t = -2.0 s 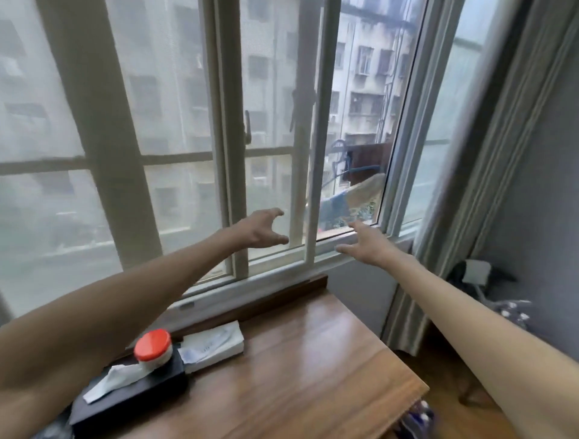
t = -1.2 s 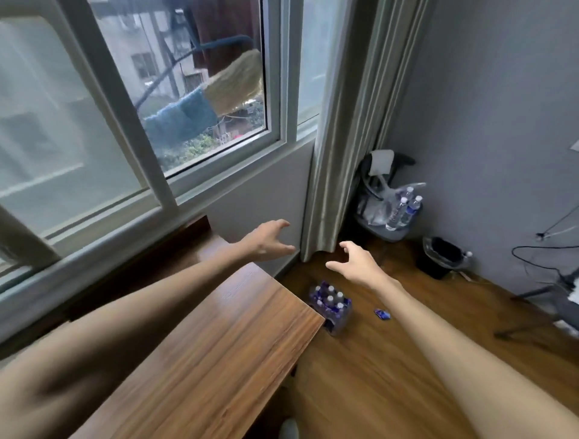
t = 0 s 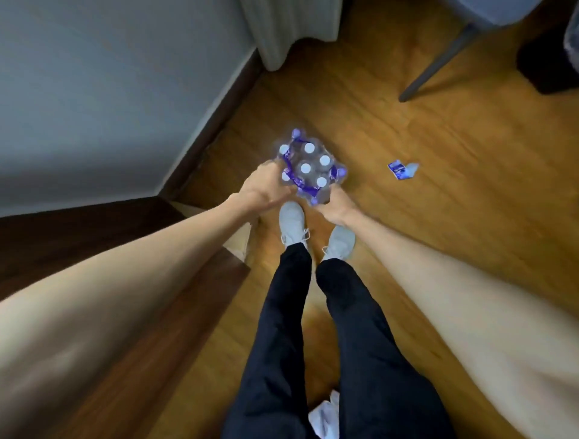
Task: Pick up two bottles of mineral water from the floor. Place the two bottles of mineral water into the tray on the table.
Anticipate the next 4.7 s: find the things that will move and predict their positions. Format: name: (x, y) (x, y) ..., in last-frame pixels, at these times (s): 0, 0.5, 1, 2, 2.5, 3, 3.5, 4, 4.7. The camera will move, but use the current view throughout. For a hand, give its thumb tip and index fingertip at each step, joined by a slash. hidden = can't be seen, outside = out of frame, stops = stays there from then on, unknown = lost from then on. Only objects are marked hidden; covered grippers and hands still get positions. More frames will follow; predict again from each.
clear water bottle with white cap and blue label: (306, 169) (306, 169) (305, 169) (299, 251) outside outside outside outside outside
clear water bottle with white cap and blue label: (320, 183) (320, 183) (321, 180) (365, 271) hidden hidden hidden hidden outside
left hand: (301, 186)/(291, 174) (306, 178)/(306, 162) (307, 169)/(304, 158) (322, 265)/(281, 243) unknown
right hand: (312, 206)/(323, 196) (321, 186)/(327, 180) (313, 181)/(326, 170) (331, 271)/(378, 246) unknown

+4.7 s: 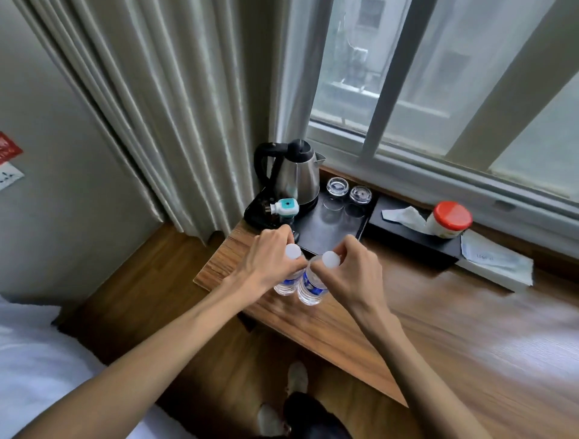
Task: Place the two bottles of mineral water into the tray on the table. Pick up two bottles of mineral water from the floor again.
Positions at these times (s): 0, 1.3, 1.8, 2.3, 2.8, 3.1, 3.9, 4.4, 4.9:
clear water bottle with white cap and blue label: (289, 272) (294, 241) (303, 245) stops
clear water bottle with white cap and blue label: (317, 279) (319, 253) stops
left hand: (307, 258)/(289, 248) (306, 225)/(296, 213) (391, 237)/(396, 204) outside outside outside outside outside outside
right hand: (314, 260)/(338, 262) (308, 230)/(331, 228) (423, 257)/(463, 250) outside outside outside outside outside outside

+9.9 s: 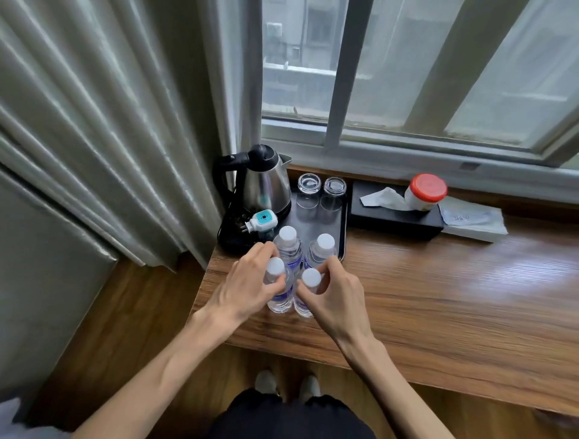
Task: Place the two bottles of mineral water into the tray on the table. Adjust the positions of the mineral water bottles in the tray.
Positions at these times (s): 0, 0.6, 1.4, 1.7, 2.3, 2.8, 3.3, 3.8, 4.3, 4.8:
clear water bottle with white cap and blue label: (279, 287) (278, 287) (271, 294) (231, 272) (276, 176) (318, 178) (316, 173) (316, 172) (315, 166) (315, 166)
clear water bottle with white cap and blue label: (308, 293) (311, 293) (314, 299) (346, 304) (367, 208) (343, 188) (339, 181) (339, 177) stops
left hand: (285, 273)/(279, 263) (282, 298)/(265, 262) (289, 310)/(272, 279) (252, 291)/(233, 264) (289, 204)/(270, 178) (328, 199)/(307, 186) (327, 196)/(305, 186) (328, 199)/(306, 184) (295, 203)/(293, 181) (290, 281)/(286, 244)
right hand: (298, 283)/(319, 282) (326, 298)/(333, 283) (292, 304)/(321, 286) (324, 312)/(351, 298) (348, 224)/(368, 211) (325, 203)/(342, 192) (320, 197)/(335, 189) (322, 198)/(334, 183) (349, 213)/(363, 193) (308, 285)/(327, 248)

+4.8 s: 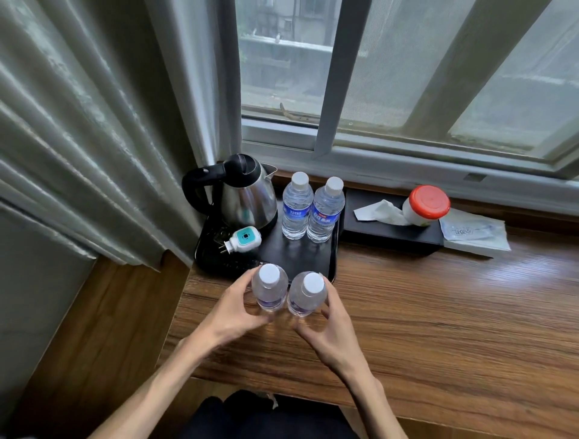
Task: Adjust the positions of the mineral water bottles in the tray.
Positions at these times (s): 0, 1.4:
clear water bottle with white cap and blue label: (270, 289) (296, 230)
clear water bottle with white cap and blue label: (307, 295) (326, 236)
left hand: (273, 319)/(270, 272) (315, 241)/(299, 227)
right hand: (293, 325)/(316, 277) (309, 239)/(328, 231)

